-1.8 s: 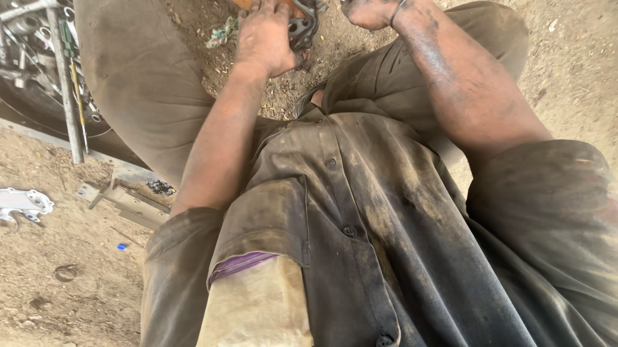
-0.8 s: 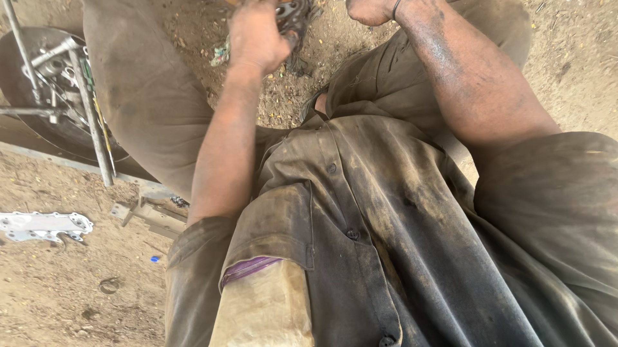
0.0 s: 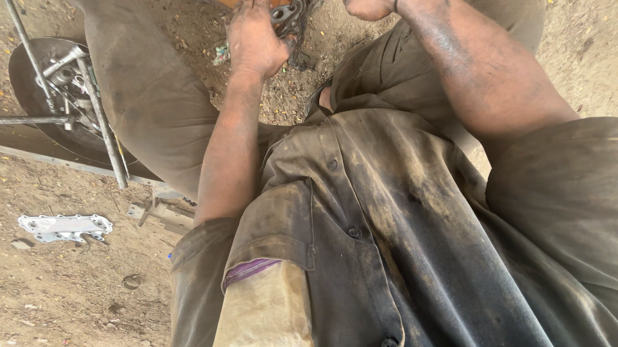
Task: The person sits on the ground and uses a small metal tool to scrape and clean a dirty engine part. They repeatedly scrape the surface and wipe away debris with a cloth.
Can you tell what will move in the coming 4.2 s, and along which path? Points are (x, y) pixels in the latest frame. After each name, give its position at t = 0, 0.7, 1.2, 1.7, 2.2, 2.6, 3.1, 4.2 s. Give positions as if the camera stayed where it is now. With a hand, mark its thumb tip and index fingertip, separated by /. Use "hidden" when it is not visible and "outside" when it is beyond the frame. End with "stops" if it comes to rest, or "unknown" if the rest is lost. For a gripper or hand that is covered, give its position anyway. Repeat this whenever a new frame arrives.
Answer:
greasy engine part with copper-coloured core: (278, 13) (277, 15) (278, 16) (251, 7) (252, 10) (250, 13) (252, 13) (269, 13)
small flat metal scraper blade: hidden hidden (318, 6) (324, 7) (329, 8) (328, 8) (331, 34) (283, 7)
left hand: (290, 38)/(264, 1) (290, 38)/(266, 2) (291, 41)/(266, 3) (298, 53)/(275, 3) (297, 58)/outside (297, 56)/(276, 1) (300, 51)/outside outside
right hand: (362, 15)/(366, 18) (358, 19)/(355, 18) (348, 18)/(339, 17) (338, 22)/(335, 22) (359, 18)/(364, 24) (364, 20)/(369, 27) (361, 30)/(365, 33) (321, 7)/outside

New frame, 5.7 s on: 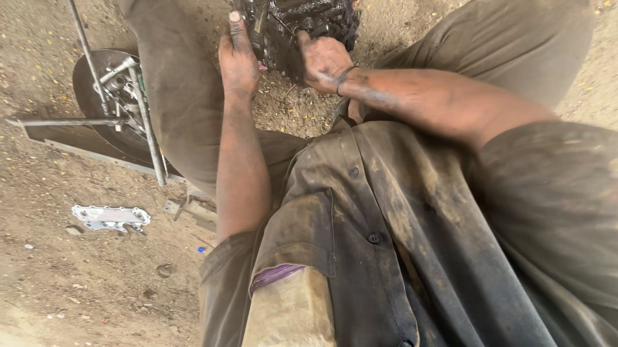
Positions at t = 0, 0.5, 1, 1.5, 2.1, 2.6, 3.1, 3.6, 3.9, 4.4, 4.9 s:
greasy engine part with copper-coloured core: (295, 24) (295, 22) (280, 16) (275, 18) (275, 16) (270, 18) (275, 15) (272, 16) (268, 17) (264, 19) (272, 16)
small flat metal scraper blade: (285, 26) (277, 29) (269, 32) (269, 21) (266, 39) (264, 40) (262, 40) (260, 40) hidden hidden hidden
left hand: (235, 15)/(235, 16) (237, 18)/(236, 16) (262, 49)/(244, 20) (266, 54)/(249, 25) (268, 58)/(247, 25) (270, 53)/(238, 23) (271, 54)/(244, 27) (271, 54)/(260, 37) (269, 50)/(260, 41) (270, 51)/(254, 32) (269, 50)/(249, 26)
right hand: (311, 66)/(301, 50) (311, 53)/(302, 43) (299, 40)/(300, 30) (317, 36)/(308, 22) (302, 35)/(296, 22) (299, 11)/(303, 11) (307, 41)/(298, 29) (292, 35)/(289, 30) (279, 19)/(283, 22) (286, 26)/(287, 27) (292, 38)/(293, 37)

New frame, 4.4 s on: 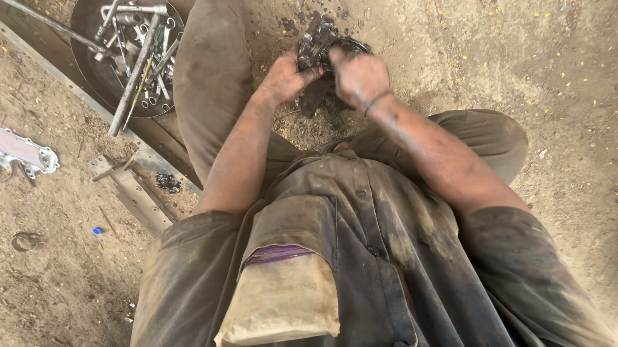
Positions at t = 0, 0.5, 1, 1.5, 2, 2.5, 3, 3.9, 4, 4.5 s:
greasy engine part with copper-coloured core: (328, 48) (338, 51) (340, 52) (349, 65) (355, 62) (349, 68) (347, 66) (338, 56) stops
left hand: (320, 73)/(313, 52) (322, 72)/(314, 46) (323, 73)/(314, 49) (316, 26)/(306, 33) (319, 27)/(311, 44) (300, 46)/(292, 58) (300, 43)/(293, 62) (308, 42)/(299, 52) (307, 42)/(298, 57) (306, 42)/(296, 60)
right hand: (343, 64)/(343, 65) (341, 75)/(340, 75) (345, 86)/(344, 77) (333, 98)/(334, 88) (332, 96)/(331, 94) (338, 101)/(335, 98) (333, 92)/(332, 82) (350, 82)/(351, 69) (354, 70)/(353, 58) (341, 76)/(345, 73)

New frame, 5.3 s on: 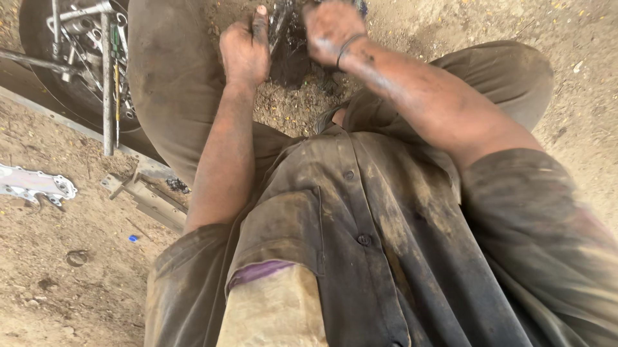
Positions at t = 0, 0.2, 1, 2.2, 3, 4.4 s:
greasy engine part with copper-coloured core: (301, 14) (301, 15) (309, 19) (311, 34) (302, 31) (306, 30)
left hand: (259, 11)/(261, 32) (258, 13)/(263, 33) (263, 8)/(262, 33) (261, 12)/(256, 45) (263, 12)/(263, 37) (249, 1)/(253, 20)
right hand: (315, 34)/(324, 34) (320, 38)/(324, 42) (337, 54)/(329, 37) (338, 49)/(335, 34) (321, 46)/(319, 43) (303, 56)/(303, 53)

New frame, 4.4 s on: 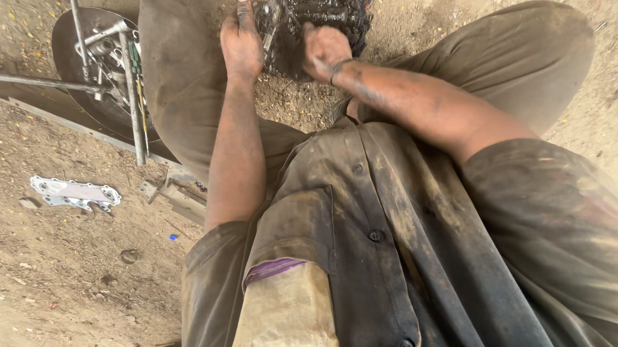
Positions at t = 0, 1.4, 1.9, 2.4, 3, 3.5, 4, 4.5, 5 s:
greasy engine part with copper-coloured core: (304, 17) (308, 19) (308, 17) (308, 13) (312, 17) (309, 15) (308, 17) (292, 15) (297, 12)
small flat metal scraper blade: (297, 23) hidden (272, 50) (275, 40) (280, 28) hidden hidden hidden hidden
left hand: outside/(251, 17) outside/(244, 12) outside/(241, 4) outside/(241, 19) outside/(244, 14) outside/(244, 14) outside/(244, 14) outside/(246, 11) outside/(247, 5)
right hand: (306, 45)/(307, 42) (300, 42)/(311, 42) (293, 65)/(295, 64) (301, 58)/(298, 52) (301, 58)/(299, 44) (306, 50)/(309, 47) (297, 52)/(303, 56) (301, 40)/(308, 47) (300, 36)/(302, 47)

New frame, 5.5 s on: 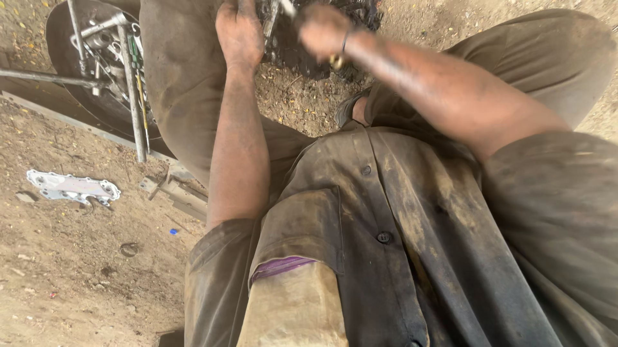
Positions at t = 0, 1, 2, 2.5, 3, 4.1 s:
greasy engine part with copper-coloured core: (299, 19) (313, 20) (314, 17) (310, 12) hidden (311, 7)
small flat metal scraper blade: (288, 8) (285, 31) (284, 23) (283, 33) (289, 34) (289, 42)
left hand: outside/(250, 19) outside/(248, 16) outside/(241, 3) outside/(254, 4) unknown
right hand: (304, 42)/(306, 41) (303, 63)/(306, 56) (294, 42)/(298, 49) (298, 42)/(307, 49) (302, 42)/(314, 49) (304, 41)/(310, 44)

